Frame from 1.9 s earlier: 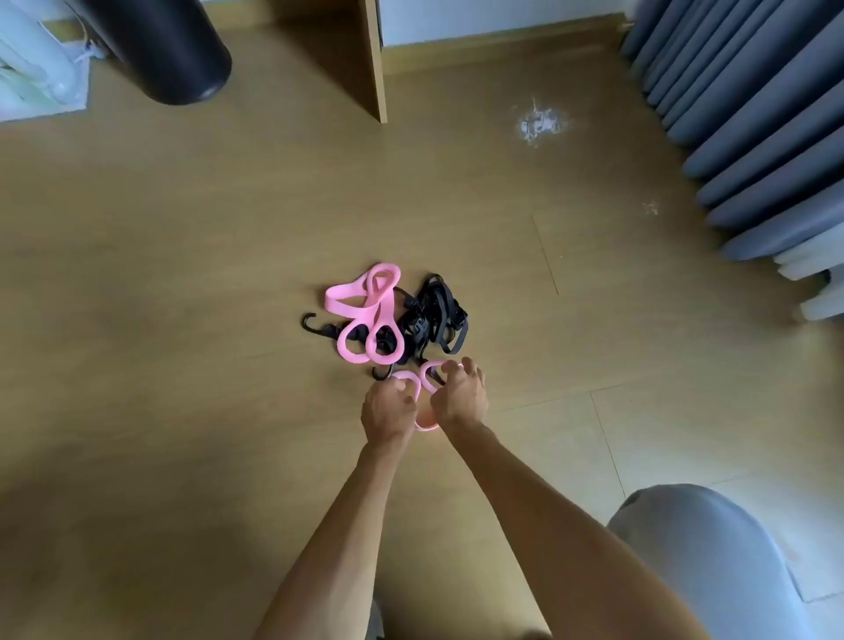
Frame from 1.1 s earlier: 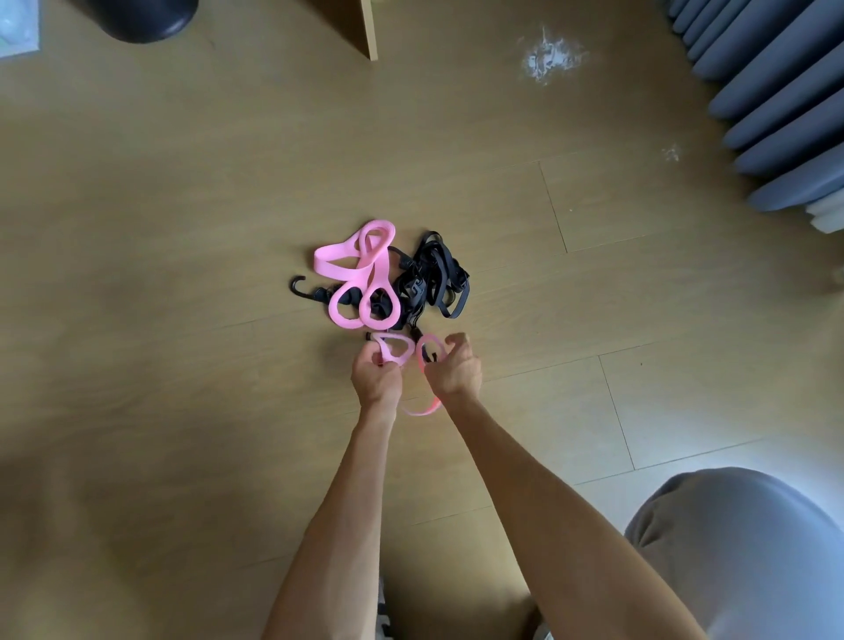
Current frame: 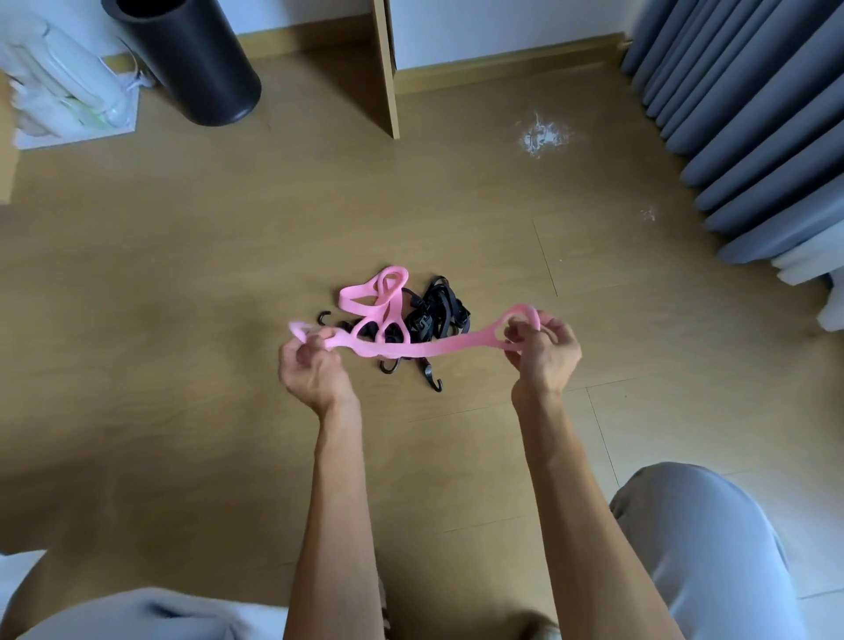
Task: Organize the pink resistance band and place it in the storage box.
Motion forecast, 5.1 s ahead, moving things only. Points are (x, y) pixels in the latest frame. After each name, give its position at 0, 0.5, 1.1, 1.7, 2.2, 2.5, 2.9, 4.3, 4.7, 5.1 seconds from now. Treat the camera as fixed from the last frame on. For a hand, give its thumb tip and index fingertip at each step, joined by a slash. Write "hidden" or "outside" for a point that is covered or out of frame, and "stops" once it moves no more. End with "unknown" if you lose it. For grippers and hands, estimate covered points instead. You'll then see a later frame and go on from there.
pink figure-eight resistance band: (415, 350) (429, 329) (421, 314) hidden hidden hidden hidden hidden outside outside
left hand: (320, 342)/(319, 333) (419, 313)/(439, 311) (393, 274)/(410, 291) unknown
right hand: (514, 325)/(526, 318) (425, 287)/(427, 302) (430, 271)/(438, 253) unknown

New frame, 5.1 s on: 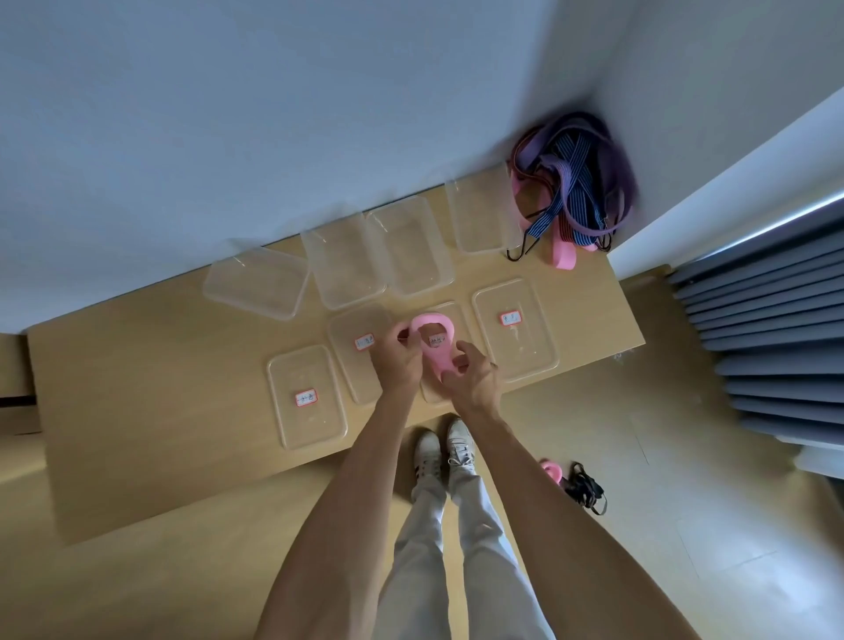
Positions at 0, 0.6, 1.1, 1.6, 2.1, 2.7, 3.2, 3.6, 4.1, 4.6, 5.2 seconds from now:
pink figure-eight resistance band: (437, 347) (450, 394) stops
pink figure-eight resistance band: (553, 500) (553, 500) (553, 500) (553, 500) (553, 500) (553, 500) (553, 498) (564, 508) (543, 502) (554, 505) (576, 504)
left hand: (414, 332)/(416, 326) (494, 320)/(503, 298) (692, 499)/(721, 473) outside (654, 604)/(661, 594) (561, 502)/(562, 506) (543, 504)/(547, 506) (553, 512)/(551, 511) (544, 489)/(543, 481) (554, 495)/(555, 495) (572, 498)/(570, 499)
right hand: (448, 377)/(453, 352) (555, 370)/(564, 327) (734, 596)/(782, 555) outside outside (566, 532)/(569, 528) (555, 528)/(557, 522) (564, 516)/(559, 517) (563, 525)/(559, 520) (569, 516)/(565, 510) (585, 504)/(589, 505)

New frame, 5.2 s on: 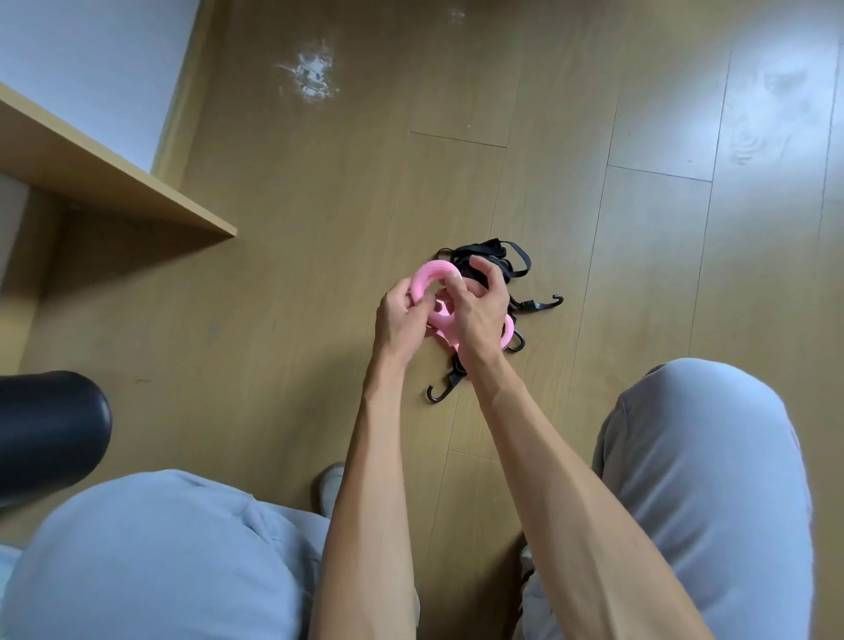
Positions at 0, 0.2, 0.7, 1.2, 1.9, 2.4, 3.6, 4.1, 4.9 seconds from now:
pink figure-eight resistance band: (439, 290) (432, 271) (312, 194) hidden hidden hidden hidden hidden hidden
left hand: (431, 291)/(433, 296) (413, 255)/(415, 255) unknown
right hand: (451, 273)/(463, 266) (442, 268)/(430, 291) unknown

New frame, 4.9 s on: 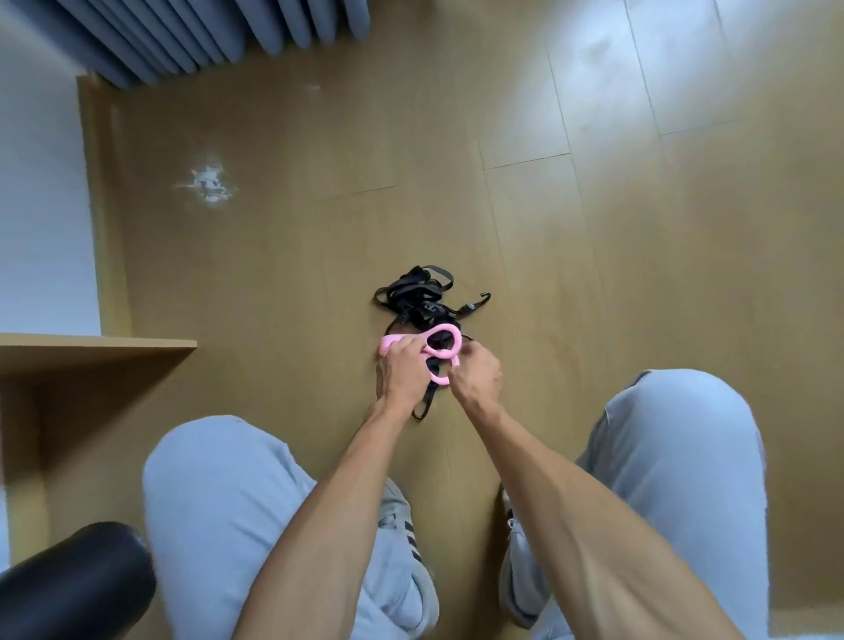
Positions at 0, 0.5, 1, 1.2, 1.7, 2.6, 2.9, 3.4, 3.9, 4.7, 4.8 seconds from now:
pink figure-eight resistance band: (425, 344) (418, 345) (430, 347) (433, 334) (418, 319) (300, 244) hidden hidden hidden hidden hidden
left hand: (418, 352)/(426, 348) (425, 375)/(440, 355) (416, 352)/(426, 348) (424, 341)/(431, 336) (413, 313)/(403, 292) (296, 224)/(289, 225) outside unknown
right hand: (457, 366)/(457, 356) (452, 379)/(455, 372) (449, 358)/(444, 356) (447, 320)/(445, 323) (422, 306)/(411, 300) (348, 288)/(363, 236) unknown

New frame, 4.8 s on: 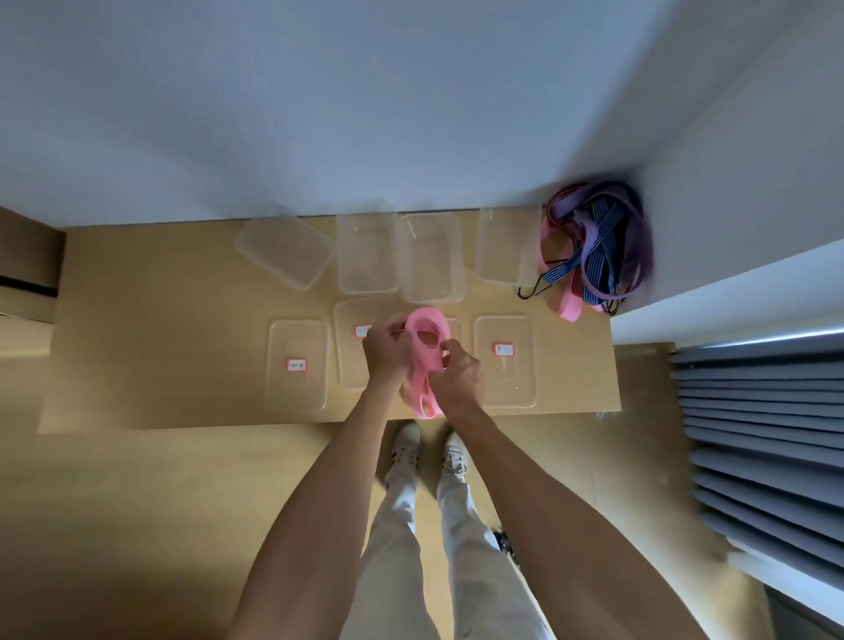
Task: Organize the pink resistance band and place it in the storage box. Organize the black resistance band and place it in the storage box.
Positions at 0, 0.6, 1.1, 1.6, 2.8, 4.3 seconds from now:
black resistance band with hooks: (488, 538) (488, 538) (488, 538) (488, 538) (498, 541) (534, 560)
left hand: (410, 339)/(418, 325) (425, 326)/(431, 310) (600, 413)/(617, 393) outside (507, 530)/(516, 532) (537, 552)/(527, 567)
right hand: (438, 370)/(439, 347) (481, 363)/(487, 328) (623, 476)/(665, 442) outside (499, 572)/(508, 564) (570, 595)/(559, 584)

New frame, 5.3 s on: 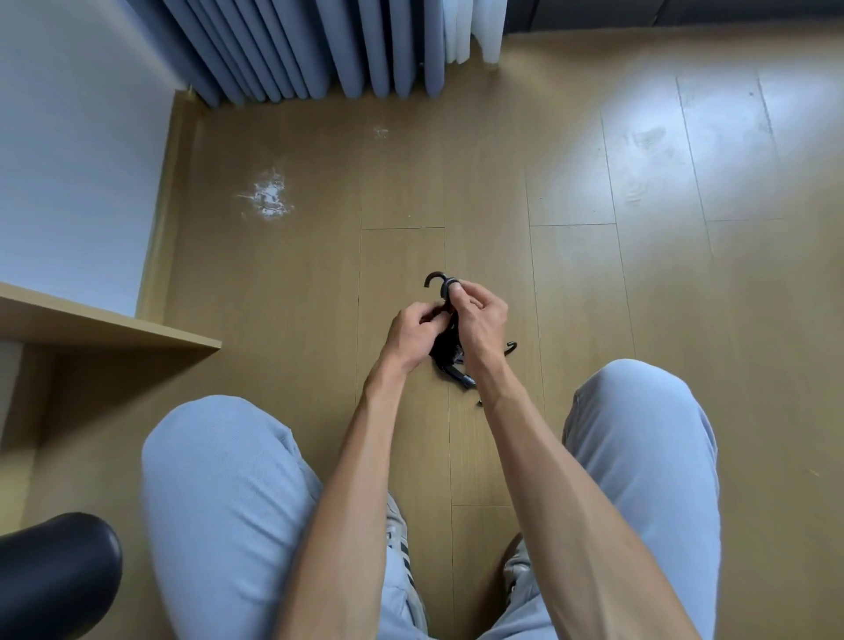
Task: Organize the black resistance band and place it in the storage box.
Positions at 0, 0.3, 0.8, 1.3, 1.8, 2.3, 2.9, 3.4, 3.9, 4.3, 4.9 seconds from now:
black resistance band with hooks: (448, 330) (441, 330) (428, 337) (400, 296) hidden hidden hidden hidden hidden hidden hidden
left hand: (447, 314)/(456, 320) (434, 304)/(427, 288) (421, 284)/(424, 274) (360, 215)/(366, 202) unknown
right hand: (452, 291)/(445, 291) (455, 290)/(446, 286) (429, 299)/(419, 287) (394, 321)/(401, 318) unknown

